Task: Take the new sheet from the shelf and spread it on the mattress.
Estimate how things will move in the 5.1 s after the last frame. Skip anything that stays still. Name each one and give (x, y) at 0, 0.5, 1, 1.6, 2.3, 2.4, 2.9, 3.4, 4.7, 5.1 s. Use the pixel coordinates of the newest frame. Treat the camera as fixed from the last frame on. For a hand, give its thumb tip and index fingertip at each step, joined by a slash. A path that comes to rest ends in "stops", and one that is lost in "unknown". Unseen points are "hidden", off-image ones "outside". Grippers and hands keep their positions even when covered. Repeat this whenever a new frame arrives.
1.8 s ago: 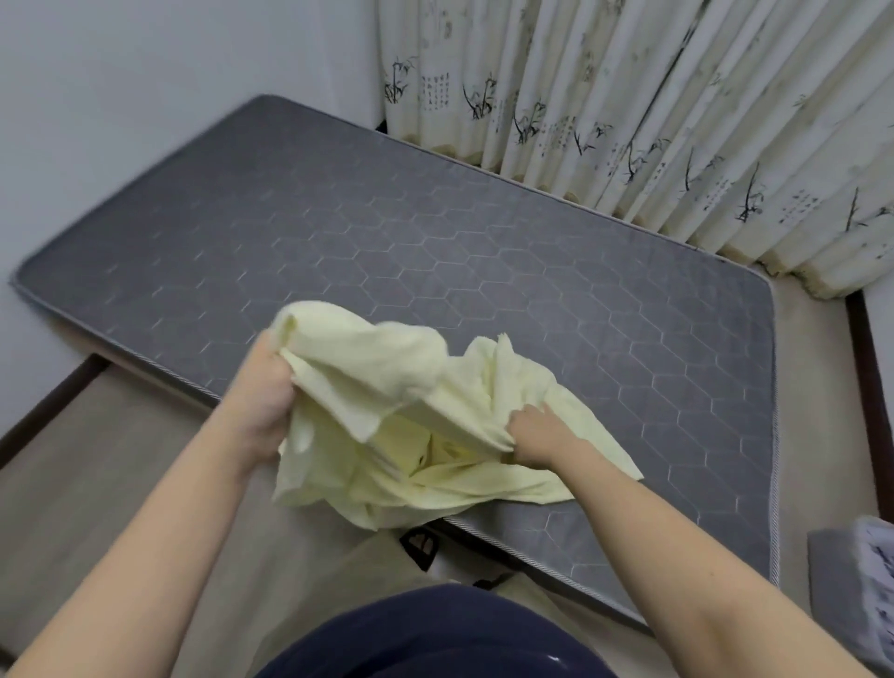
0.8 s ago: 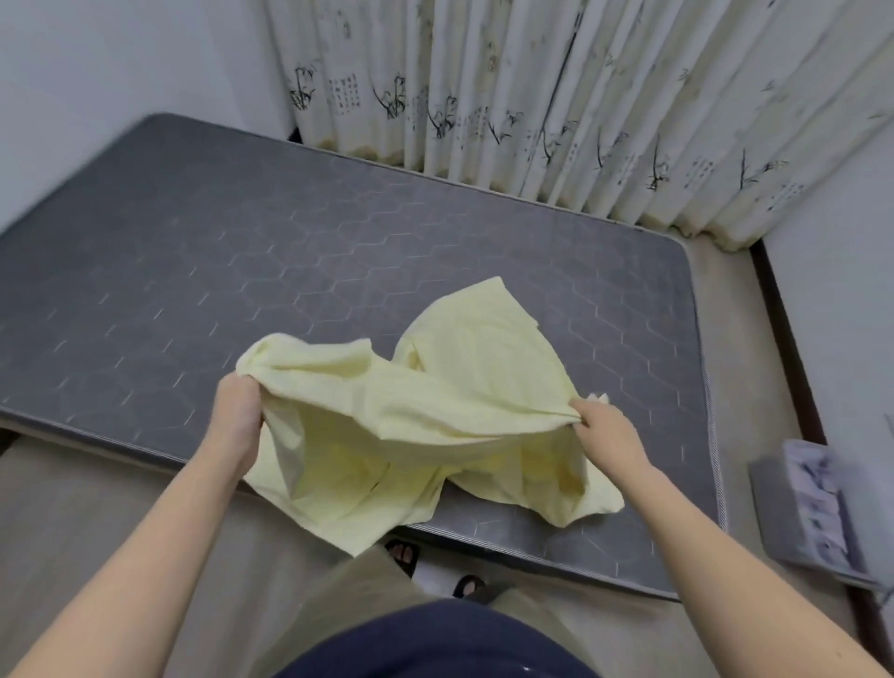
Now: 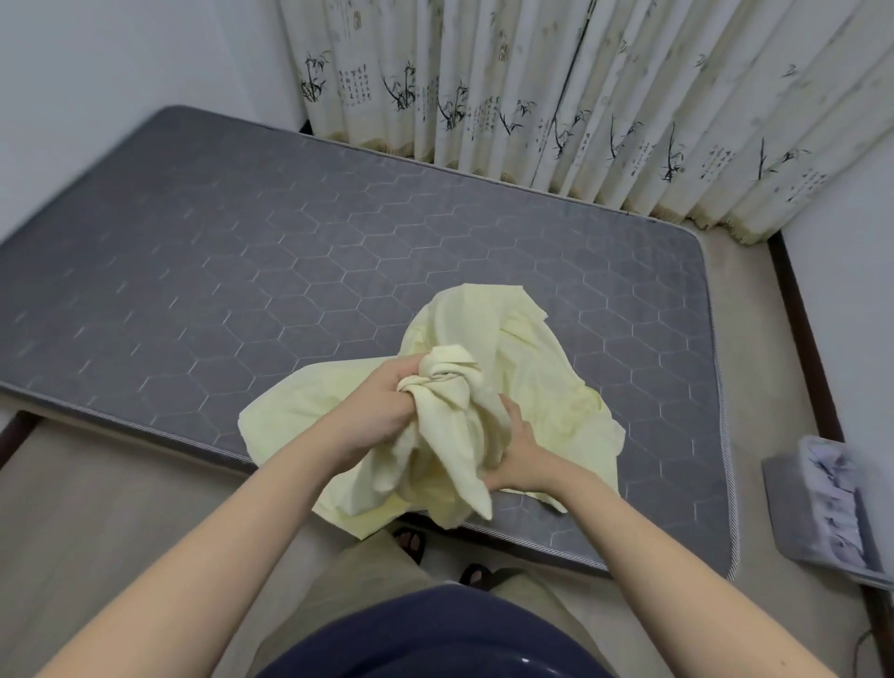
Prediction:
pale yellow bed sheet: (447, 412) (449, 420) (454, 427) (324, 304) (379, 328) (379, 328) (397, 333) (380, 339) (389, 349) (416, 362)
left hand: (438, 402)/(471, 388) (386, 365)/(411, 349) (380, 415)/(389, 418) (43, 179)/outside (375, 397)/(381, 398) (396, 416)/(401, 418) (450, 440)/(455, 442) (496, 413)/(501, 430) (571, 397)/(588, 393) (613, 403)/(633, 427)
right hand: (465, 484)/(471, 393) (537, 356)/(548, 337) (524, 503)/(538, 498) (249, 252)/(251, 231) (531, 453)/(553, 442) (549, 465)/(572, 457) (580, 464)/(588, 466) (491, 425)/(487, 420) (591, 429)/(613, 346) (703, 411)/(713, 418)

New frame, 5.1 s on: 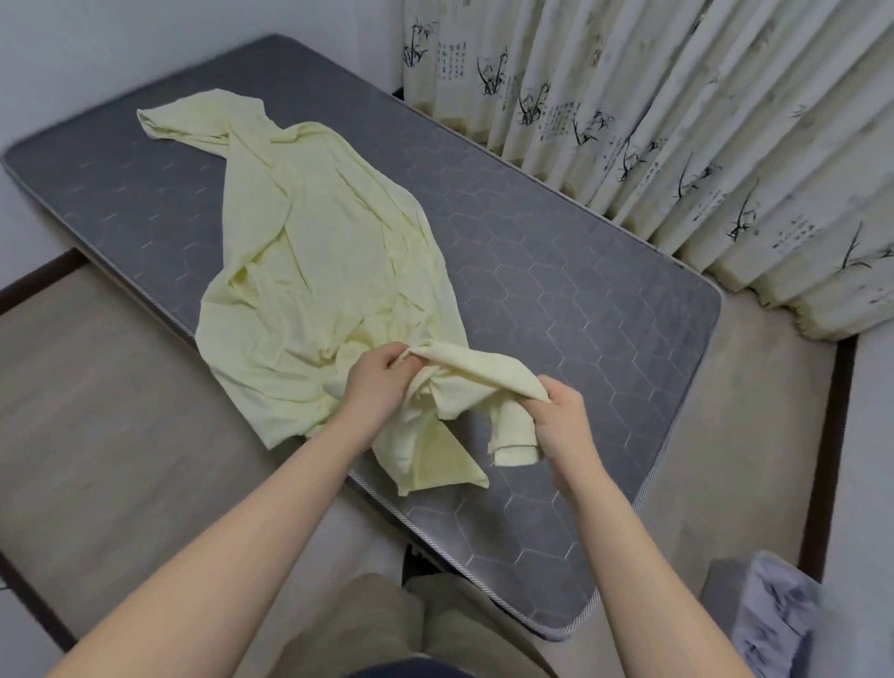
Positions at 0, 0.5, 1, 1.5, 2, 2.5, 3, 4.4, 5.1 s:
pale yellow bed sheet: (328, 287) (337, 304) (378, 319) (429, 334) (425, 340) (440, 315) (454, 315) (539, 307) (570, 311)
left hand: (419, 350)/(418, 374) (451, 455)/(469, 504) (533, 467)/(558, 468) (644, 486)/(634, 477) (623, 503)/(596, 468) (678, 397)/(680, 377) (633, 490)/(628, 495) (684, 576)/(639, 573) outside/(720, 650)
right hand: (516, 398)/(518, 406) (525, 428)/(496, 440) (648, 484)/(658, 504) (727, 500)/(710, 480) (683, 472)/(681, 506) (677, 398)/(647, 384) (692, 330)/(687, 328) (757, 288)/(749, 287) (715, 362)/(699, 364)

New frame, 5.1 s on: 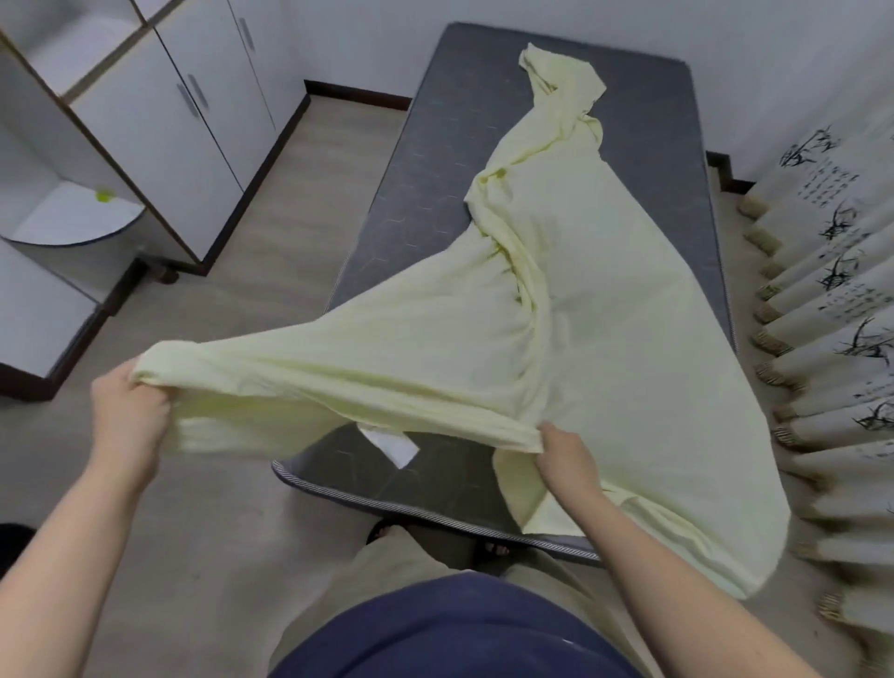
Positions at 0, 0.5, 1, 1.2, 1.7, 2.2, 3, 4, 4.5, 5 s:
pale yellow bed sheet: (538, 328) (530, 282) (514, 353) (511, 340) (521, 321) (528, 311) (366, 246) (430, 164) (411, 145) (409, 72)
left hand: (175, 372)/(192, 342) (143, 287)/(159, 271) (187, 461)/(202, 451) (192, 412)/(205, 401) (419, 516)/(443, 520) (413, 340)/(427, 357) (253, 297)/(253, 311) (368, 110)/(379, 122) (319, 110)/(312, 121) (347, 90)/(349, 102)
right hand: (546, 453)/(538, 443) (698, 358)/(701, 323) (590, 521)/(608, 558) (601, 536)/(623, 564) (396, 415)/(411, 399) (407, 444)/(399, 431) (298, 306)/(285, 317) (355, 291)/(348, 283) (308, 255)/(326, 270) (364, 89)/(365, 70)

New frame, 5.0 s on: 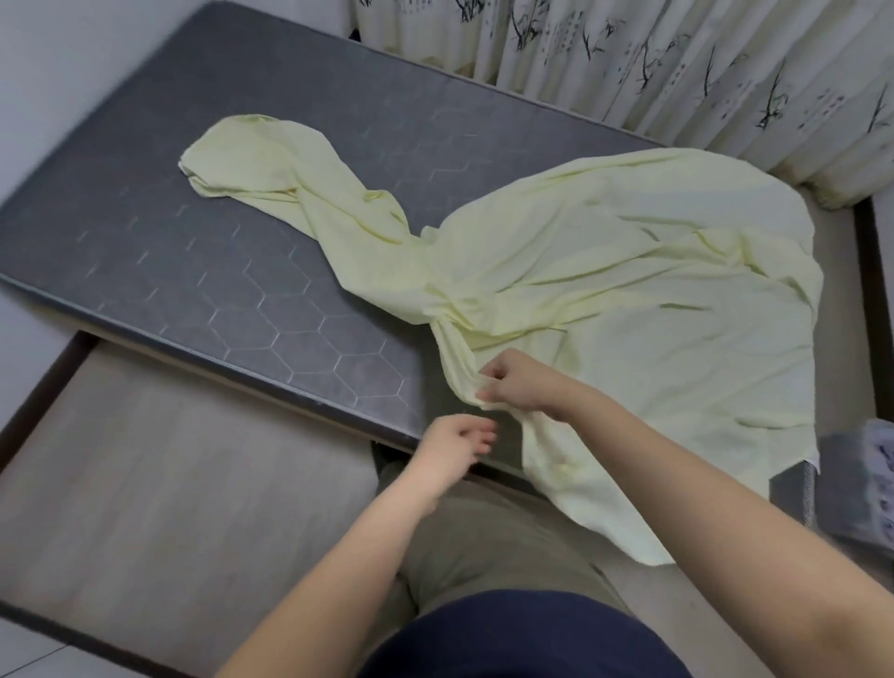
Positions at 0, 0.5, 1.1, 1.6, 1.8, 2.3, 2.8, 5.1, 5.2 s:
pale yellow bed sheet: (587, 301) (515, 227) (478, 228) (446, 200) (457, 183) (455, 199) (417, 193) hidden (113, 139)
left hand: (483, 427)/(498, 427) (429, 325)/(415, 331) (347, 319)/(357, 314) (334, 334)/(341, 335) (373, 328)/(342, 314) (322, 215)/(350, 244) (127, 136)/(159, 162) unknown
right hand: (485, 397)/(506, 381) (429, 385)/(455, 344) (433, 253)/(430, 258) (490, 111)/(526, 95) (352, 267)/(382, 277) (305, 272)/(305, 231) (441, 313)/(403, 298) unknown

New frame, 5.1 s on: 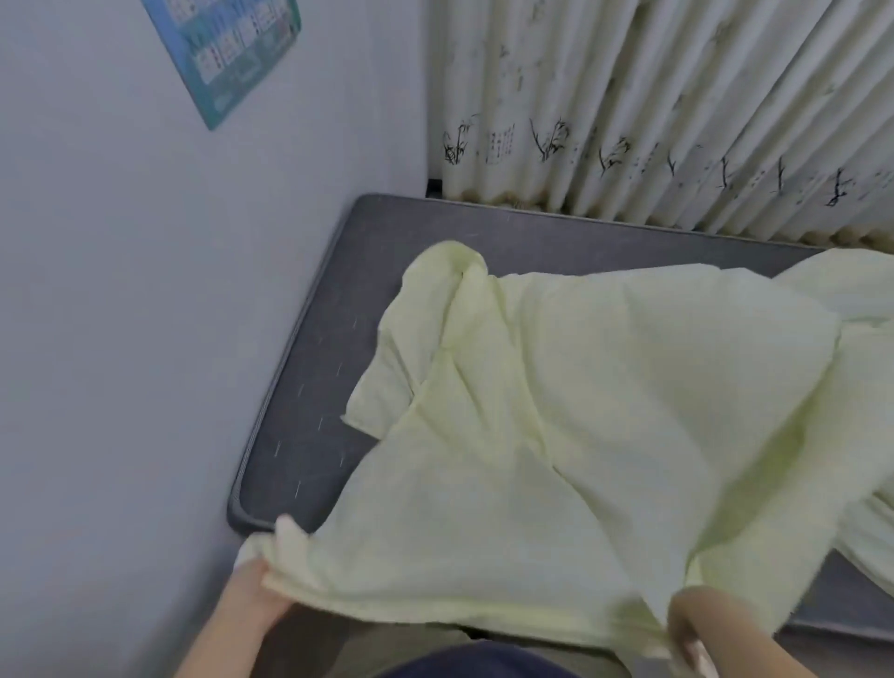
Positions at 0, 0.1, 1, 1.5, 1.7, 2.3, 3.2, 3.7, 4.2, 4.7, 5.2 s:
pale yellow bed sheet: hidden (621, 432) (697, 440) (708, 444) (712, 445) (774, 444) (667, 392) (618, 335) (633, 385) (643, 402) (656, 413)

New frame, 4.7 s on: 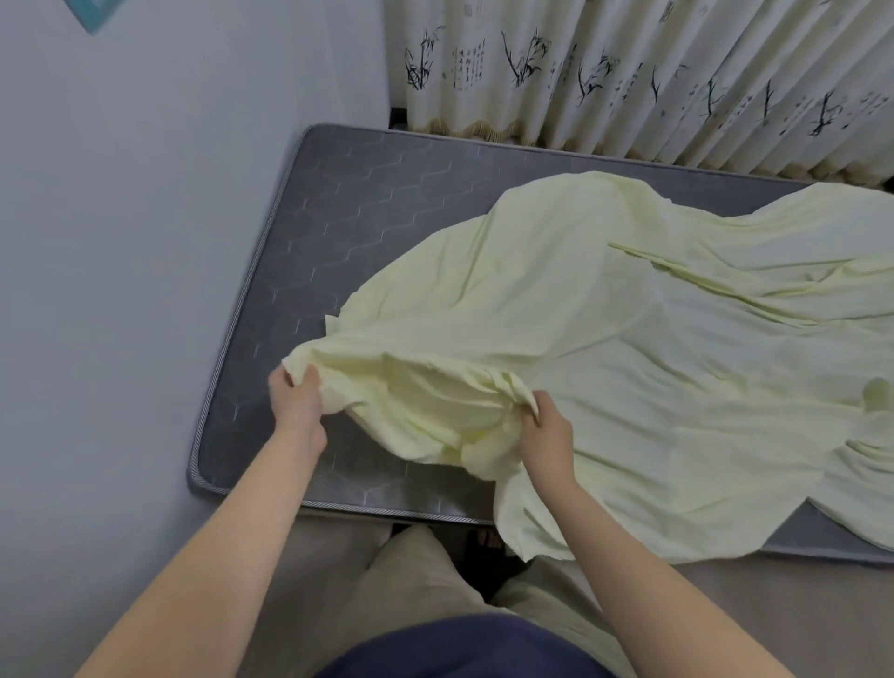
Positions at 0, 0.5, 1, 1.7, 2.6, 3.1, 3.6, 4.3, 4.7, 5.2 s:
pale yellow bed sheet: (615, 356) (628, 368) (632, 381) (632, 390) (584, 376) (451, 269) (449, 311) (446, 336) (446, 366) (388, 396)
left hand: (318, 364)/(302, 362) (386, 383)/(402, 383) (329, 378)/(359, 373) (381, 381)/(417, 400) (227, 451)/(241, 451) outside/(92, 125) (85, 442)/(96, 448) (87, 514)/(117, 480) (205, 504)/(160, 501) (273, 439)/(253, 417)
right hand: (526, 411)/(516, 408) (485, 457)/(486, 433) (540, 424)/(536, 421) (432, 434)/(437, 448) (565, 523)/(570, 496) (633, 174)/(624, 155) (537, 432)/(525, 403) (511, 498)/(488, 480) (471, 562)/(455, 533) (374, 482)/(370, 454)

